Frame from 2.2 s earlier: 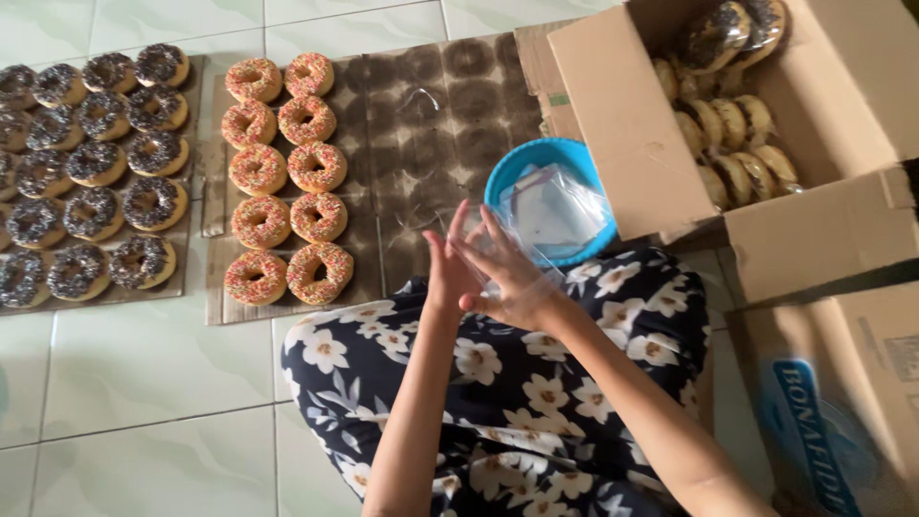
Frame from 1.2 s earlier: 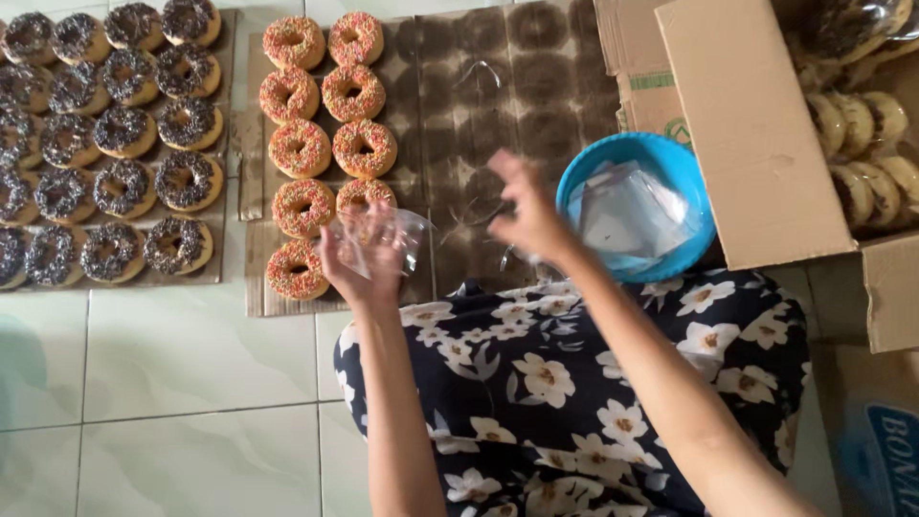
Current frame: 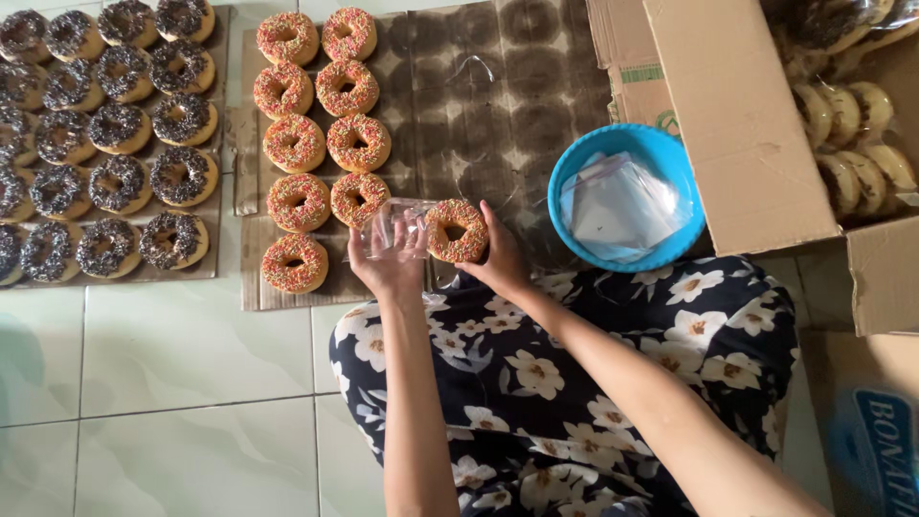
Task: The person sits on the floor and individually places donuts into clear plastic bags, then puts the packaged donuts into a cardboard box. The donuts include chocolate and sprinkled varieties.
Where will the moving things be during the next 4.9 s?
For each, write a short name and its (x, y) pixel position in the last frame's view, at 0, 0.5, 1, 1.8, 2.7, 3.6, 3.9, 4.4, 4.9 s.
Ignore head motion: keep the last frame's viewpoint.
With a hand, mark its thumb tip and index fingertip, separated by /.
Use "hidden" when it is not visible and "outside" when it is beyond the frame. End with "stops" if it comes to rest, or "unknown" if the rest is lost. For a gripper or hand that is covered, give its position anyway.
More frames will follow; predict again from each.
rainbow sprinkle donut: (455, 231) (533, 233) (567, 259) (550, 248) (564, 259) (543, 255) (540, 250) (497, 247) (528, 262)
clear plastic bag: (398, 231) (435, 221) (522, 226) (543, 233) (558, 253) (531, 246) (534, 246) (488, 238) (528, 261)
left hand: (351, 231)/(377, 211) (377, 231)/(406, 219) (501, 239)/(471, 196) (541, 252)/(532, 219) (498, 245)/(540, 226) (485, 232)/(524, 217) (479, 226)/(517, 213) (442, 235)/(481, 209) (473, 240)/(516, 221)
right hand: (454, 266)/(485, 199) (572, 238)/(576, 193) (557, 280)/(631, 197) (608, 281)/(652, 227) (578, 305)/(582, 295) (544, 377)/(551, 376) (558, 316)/(553, 303) (573, 366)/(586, 371) (570, 297)/(579, 283)

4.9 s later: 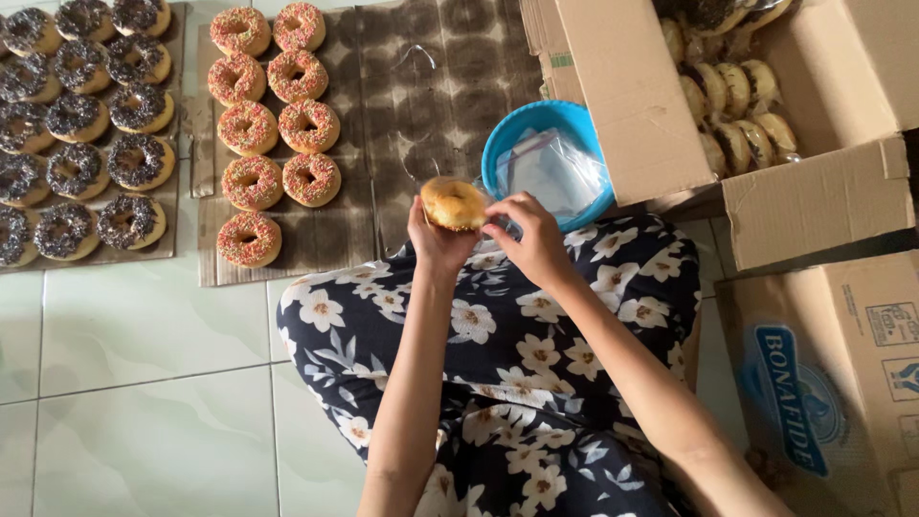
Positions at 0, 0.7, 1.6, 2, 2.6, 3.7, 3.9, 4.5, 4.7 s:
rainbow sprinkle donut: (455, 204) (515, 230) (501, 218) (502, 213) (524, 226) (506, 179) (660, 57) outside outside
clear plastic bag: (458, 207) (516, 224) (502, 213) (502, 209) (524, 221) (507, 173) (661, 46) outside outside
left hand: (415, 196)/(453, 179) (475, 203)/(483, 201) (452, 184)/(454, 188) (454, 188)/(449, 179) (451, 189)/(464, 181) (433, 186)/(452, 180) (438, 189)/(449, 182) (531, 190)/(524, 161) (523, 190)/(524, 187)
right hand: (488, 228)/(494, 215) (548, 190)/(536, 195) (536, 204)/(525, 200) (540, 195)/(526, 184) (556, 171)/(561, 183) (514, 196)/(521, 184) (653, 88)/(673, 87) outside outside

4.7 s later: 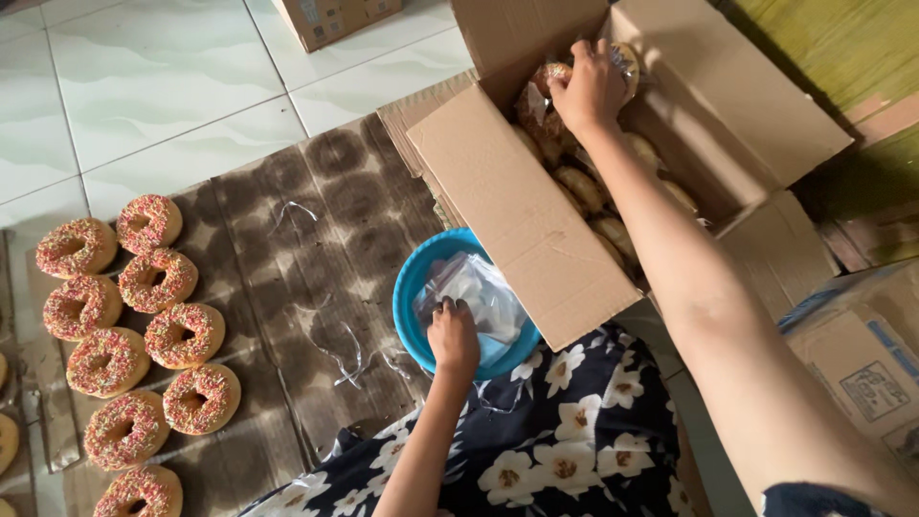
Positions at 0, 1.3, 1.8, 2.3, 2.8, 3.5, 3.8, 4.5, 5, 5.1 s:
rainbow sprinkle donut: (547, 92) (569, 129) stops
rainbow sprinkle donut: (201, 398) (201, 398) (201, 398) (201, 398) (201, 398) (201, 398) (201, 398) (214, 374) (345, 353) (373, 377)
clear plastic bag: (544, 93) (568, 129) stops
clear plastic bag: hidden (433, 440) (431, 458) (431, 450) (458, 432) (372, 415) (272, 436) (247, 448) (267, 386) (309, 355)
left hand: (461, 319)/(461, 315) (348, 413)/(404, 392) (389, 393)/(414, 393) (411, 398)/(425, 391) (488, 457)/(483, 431) (321, 403)/(333, 386) (200, 456)/(232, 423) (177, 455)/(213, 418) (202, 415)/(245, 382) (232, 395)/(269, 360)
right hand: (558, 76)/(576, 59) (448, 380)/(448, 380) (419, 446)/(414, 421) (424, 449)/(424, 432) (419, 438)/(399, 394) (415, 484)/(405, 438) (383, 359)/(377, 340) (228, 396)/(226, 326) (368, 360)/(386, 276) (395, 385)/(410, 288)

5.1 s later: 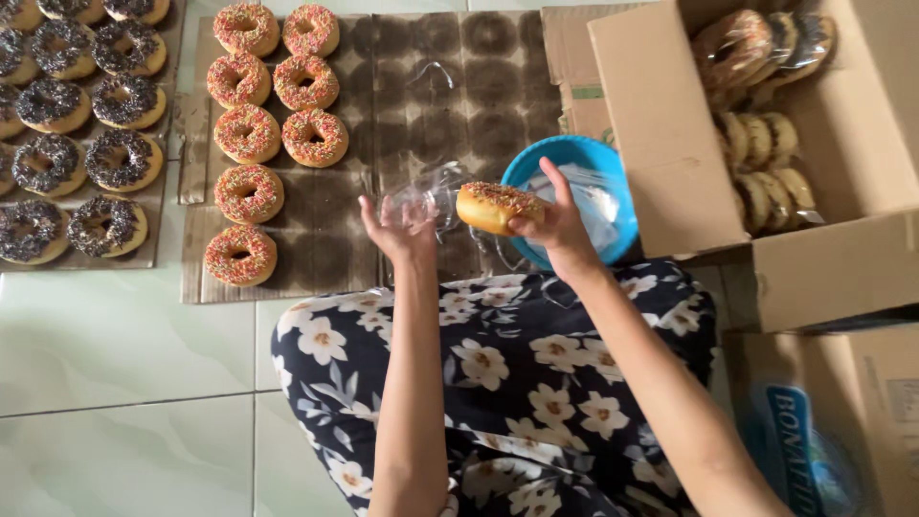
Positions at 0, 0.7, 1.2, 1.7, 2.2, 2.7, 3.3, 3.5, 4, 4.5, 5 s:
rainbow sprinkle donut: (501, 208) (527, 264) (528, 256) (513, 256) (501, 253) (504, 250) (487, 258) (502, 261) (555, 300) (541, 292) (535, 290)
clear plastic bag: (424, 200) (505, 246) (535, 263) (521, 263) (502, 260) (504, 255) (485, 262) (507, 270) (554, 288) (540, 279) (532, 272)
left hand: (361, 204)/(389, 194) (487, 242)/(474, 211) (521, 253)/(516, 229) (508, 257)/(495, 229) (450, 235)/(495, 224) (450, 233)/(495, 226) (436, 244)/(487, 229) (452, 241)/(506, 235) (501, 264)/(499, 260) (487, 245)/(489, 248) (480, 241)/(481, 243)
right hand: (512, 225)/(540, 161) (520, 296)/(569, 230) (522, 287)/(584, 235) (557, 257)/(550, 260) (520, 302)/(519, 303) (503, 324)/(507, 320) (540, 277)/(548, 270) (531, 286)/(538, 279) (588, 256)/(597, 256) (578, 265)/(582, 253) (581, 262)/(580, 247)

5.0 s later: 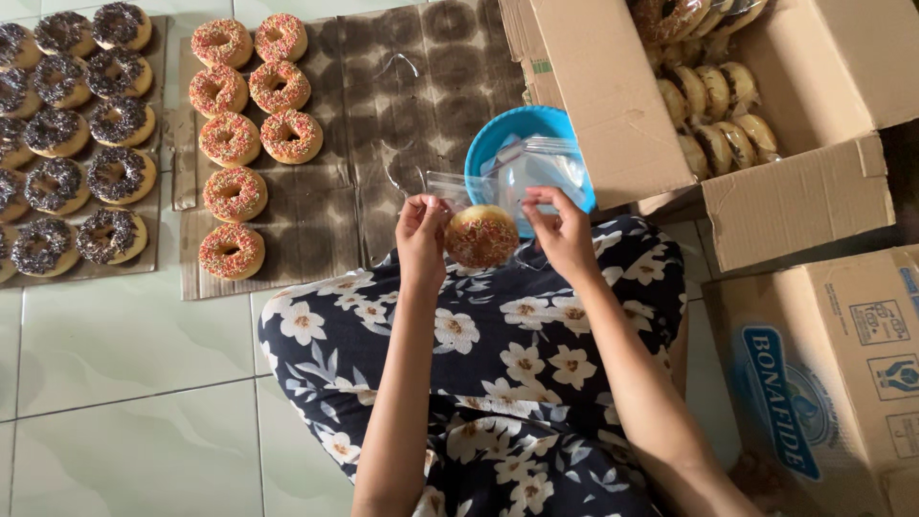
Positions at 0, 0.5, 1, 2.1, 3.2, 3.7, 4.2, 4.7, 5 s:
rainbow sprinkle donut: (481, 237) (495, 241) (488, 242) (499, 233) (642, 4) stops
clear plastic bag: (478, 221) (492, 226) (488, 234) (499, 227) (642, 0) (648, 9) stops
clear plastic bag: hidden hidden hidden hidden hidden (495, 155) (488, 194) (504, 225) (508, 221)
left hand: (432, 198)/(434, 201) (442, 206)/(445, 208) (442, 202)/(445, 204) (489, 218)/(493, 211) (513, 207)/(512, 194) (505, 180)/(502, 187) (473, 232)/(478, 214) (490, 272)/(513, 252) (499, 266)/(516, 250)
right hand: (528, 211)/(529, 198) (532, 208)/(539, 211) (530, 224)/(528, 219) (561, 181)/(557, 194) (643, 13)/(660, 3) (584, 53)/(596, 81) (471, 221)/(507, 185) (503, 187)/(499, 189) (514, 191)/(482, 223)

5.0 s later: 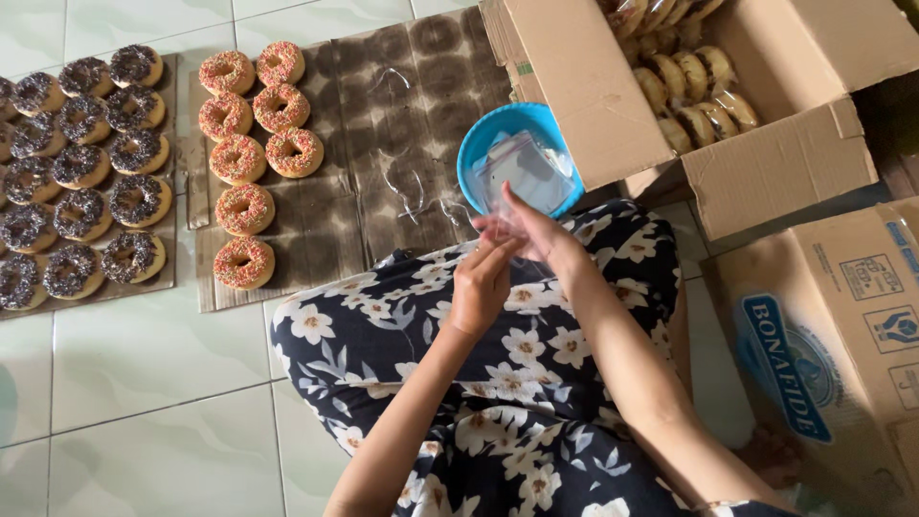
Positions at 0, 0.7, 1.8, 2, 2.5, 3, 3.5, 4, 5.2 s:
rainbow sprinkle donut: (294, 152) (294, 152) (294, 152) (294, 152) (294, 152) (294, 152) (294, 152) (294, 152) (372, 149)
clear plastic bag: (508, 218) (496, 225) (486, 241) (484, 251) (488, 233) (518, 213) (478, 225) (379, 210) (345, 186)
left hand: (502, 257)/(516, 241) (477, 197)/(477, 203) (479, 200)/(479, 200) (478, 194)/(476, 196) (490, 221)/(499, 219) (513, 226)/(522, 222) (450, 193)/(460, 184) (324, 203)/(338, 201) (290, 205)/(316, 200)
right hand: (512, 192)/(485, 225) (511, 192)/(512, 188) (501, 215)/(491, 209) (505, 209)/(496, 210) (531, 186)/(473, 207) (527, 181)/(501, 156) (455, 257)/(463, 250) (407, 145)/(396, 108) (408, 172)/(441, 121)

